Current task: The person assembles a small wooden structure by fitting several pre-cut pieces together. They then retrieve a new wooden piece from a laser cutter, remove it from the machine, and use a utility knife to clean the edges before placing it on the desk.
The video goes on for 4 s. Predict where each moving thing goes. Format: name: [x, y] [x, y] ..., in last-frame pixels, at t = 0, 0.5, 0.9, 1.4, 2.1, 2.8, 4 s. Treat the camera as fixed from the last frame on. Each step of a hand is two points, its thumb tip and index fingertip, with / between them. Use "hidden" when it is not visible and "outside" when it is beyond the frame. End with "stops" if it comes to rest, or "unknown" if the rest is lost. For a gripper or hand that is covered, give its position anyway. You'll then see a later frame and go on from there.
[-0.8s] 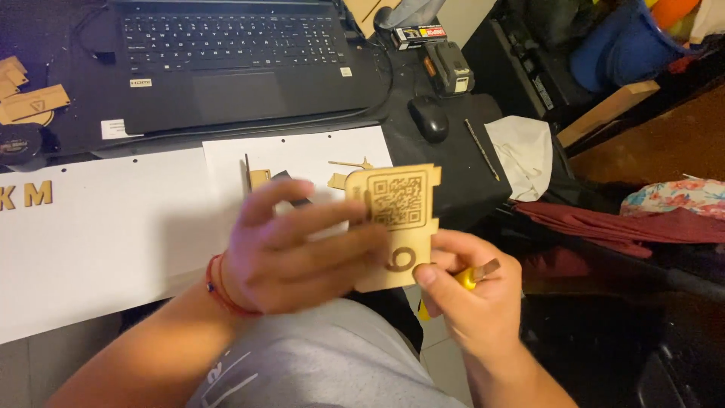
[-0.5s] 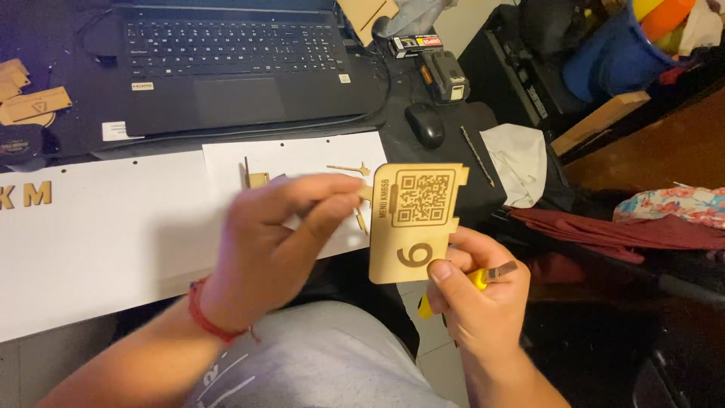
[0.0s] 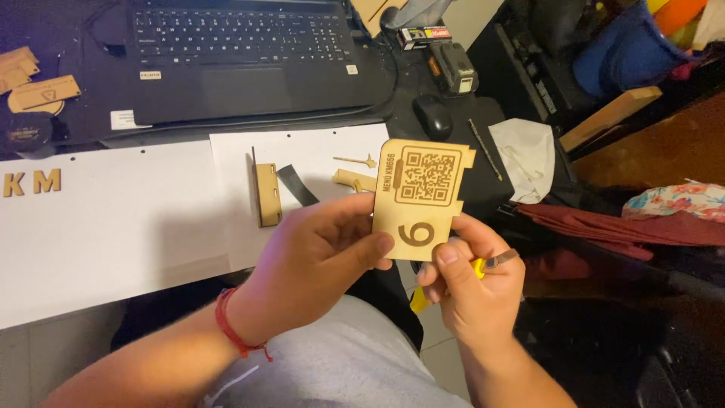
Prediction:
wooden plaque with QR code and number 6: [420, 201] [147, 181] [138, 244] stops
yellow utility knife: [473, 270] [436, 198] [422, 170] [434, 176] stops
small black printed glue box: [423, 36] [423, 36] [423, 36] [423, 36] [418, 30] [392, 279] [384, 136]
left hand: [393, 236]/[405, 228] [108, 210]/[124, 189] [86, 219]/[95, 201] [93, 210]/[106, 191] [114, 243]/[109, 232] [347, 293]/[368, 273] [323, 267]/[326, 229]
right hand: [445, 246]/[444, 213] [432, 190]/[419, 176] [431, 182]/[417, 157] [453, 66]/[450, 49] [425, 38]/[429, 25] [402, 299]/[385, 245] [416, 171]/[428, 124]

